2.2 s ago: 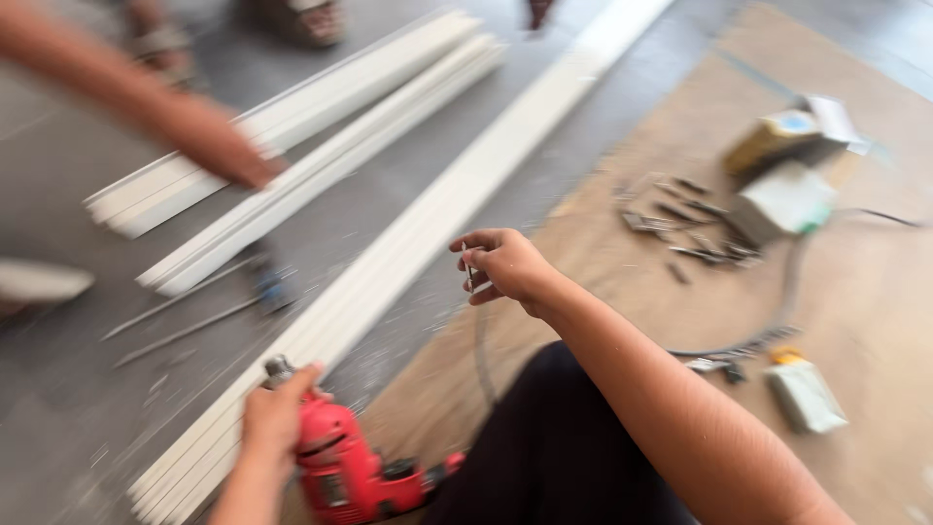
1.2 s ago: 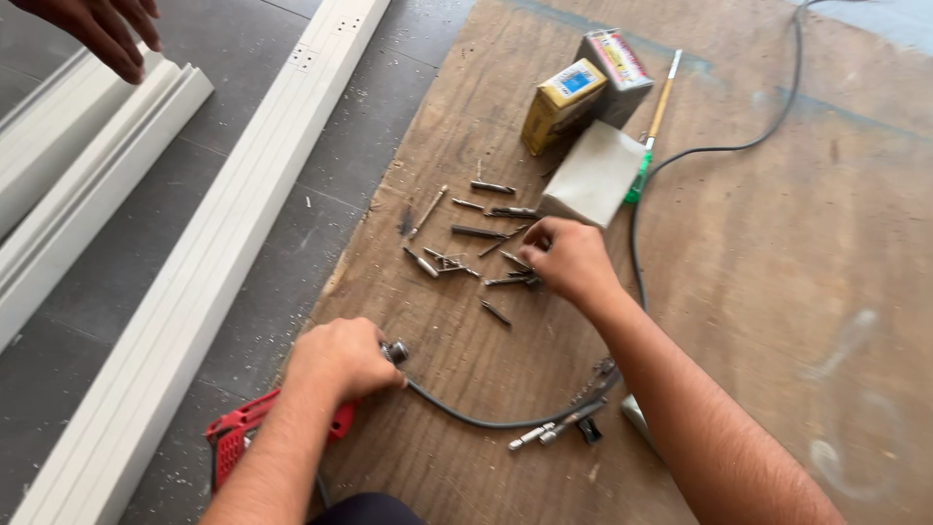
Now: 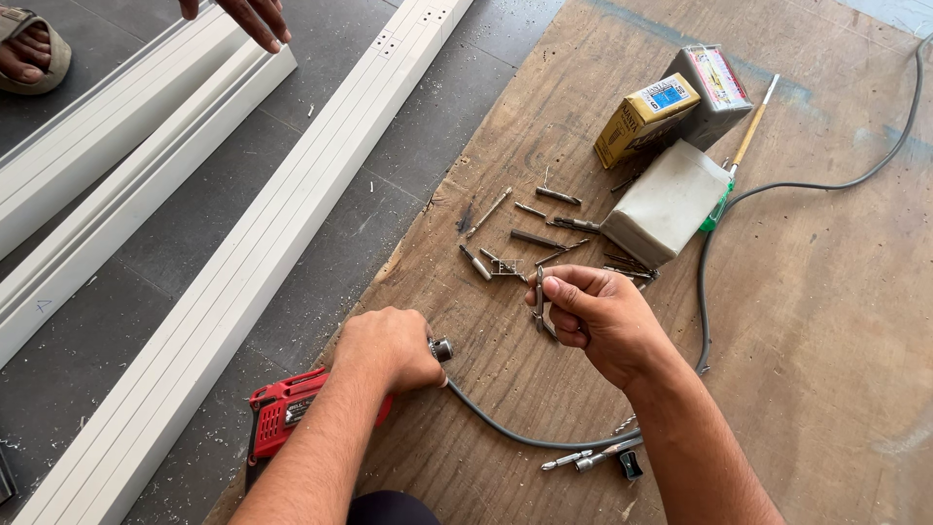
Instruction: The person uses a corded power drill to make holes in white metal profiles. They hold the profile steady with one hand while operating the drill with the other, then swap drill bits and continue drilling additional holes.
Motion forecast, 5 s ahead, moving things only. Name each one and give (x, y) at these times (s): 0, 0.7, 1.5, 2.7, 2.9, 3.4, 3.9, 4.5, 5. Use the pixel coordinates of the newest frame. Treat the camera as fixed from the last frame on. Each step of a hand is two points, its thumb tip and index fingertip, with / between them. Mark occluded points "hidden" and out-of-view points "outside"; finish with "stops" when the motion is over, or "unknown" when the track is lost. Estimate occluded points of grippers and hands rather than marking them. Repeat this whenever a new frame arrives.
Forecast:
red corded power drill: (299, 408) (309, 411) outside outside outside outside outside outside outside
thin silver drill bit: hidden hidden (193, 418) outside outside outside outside outside outside
short dark drill bit: (538, 292) (605, 270) hidden hidden hidden hidden hidden hidden hidden
left hand: (428, 382)/(411, 359) (434, 381)/(419, 358) (152, 459)/(142, 465) outside outside outside outside outside outside
right hand: (549, 279)/(534, 283) (612, 256)/(609, 252) (200, 399)/(203, 355) outside outside outside outside outside outside

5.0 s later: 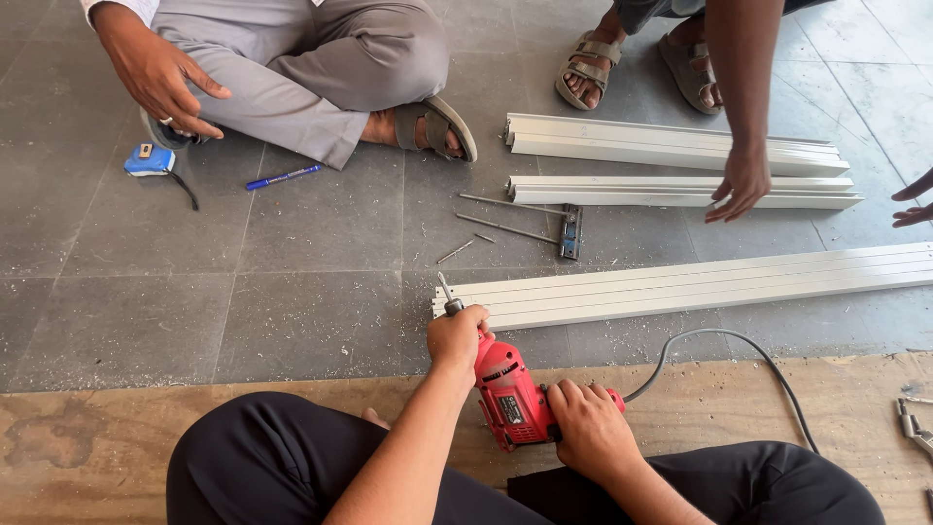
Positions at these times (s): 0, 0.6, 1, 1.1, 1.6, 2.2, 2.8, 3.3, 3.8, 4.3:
red corded power drill: (509, 394) (532, 405) (631, 407) (653, 405) (691, 389) stops
thin silver drill bit: (443, 284) (465, 324) (627, 296) (682, 305) (740, 327) stops
long white metal profile with drilled holes: (697, 284) (697, 284) (697, 284) (697, 284) (718, 247) (709, 268) (714, 261) (670, 274) (640, 272) (634, 272)
left hand: (482, 313)/(482, 323) (509, 327)/(506, 347) (553, 350)/(522, 303) (526, 336)/(502, 273) (484, 326)/(472, 286) (483, 322)/(480, 343) (483, 318)/(472, 305) (466, 340)/(465, 280) (425, 270)/(417, 264) (439, 262)/(442, 261)
right hand: (569, 432)/(555, 402) (550, 445)/(548, 367) (602, 376)/(636, 362) (629, 369)/(655, 373) (605, 307)/(630, 262) (557, 315)/(541, 281) (561, 335)/(533, 285) (547, 319)/(538, 284) (526, 272)/(525, 235) (542, 243)/(555, 197)

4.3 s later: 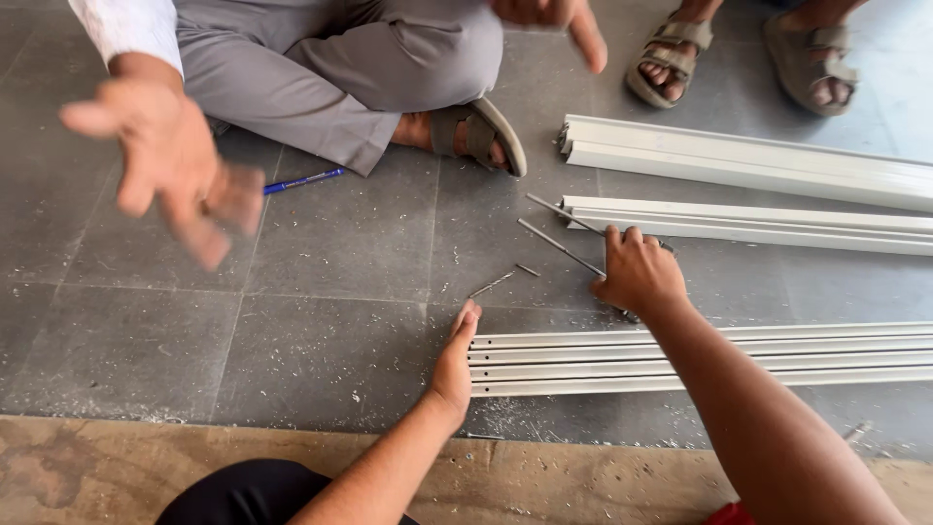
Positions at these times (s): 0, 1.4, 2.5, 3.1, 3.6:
long white metal profile with drilled holes: (722, 356) (795, 410) stops
metal jig with two long rods: (605, 262) (501, 331) (511, 348) (503, 384) (498, 396)
left hand: (470, 315)/(474, 302) (494, 302)/(496, 292) (486, 319)/(500, 300) (489, 332)/(508, 295) (479, 342)/(493, 309)
right hand: (597, 286)/(618, 229) (520, 322)/(521, 311) (532, 253)/(533, 253) (541, 318)/(539, 307) (525, 328)/(523, 318)

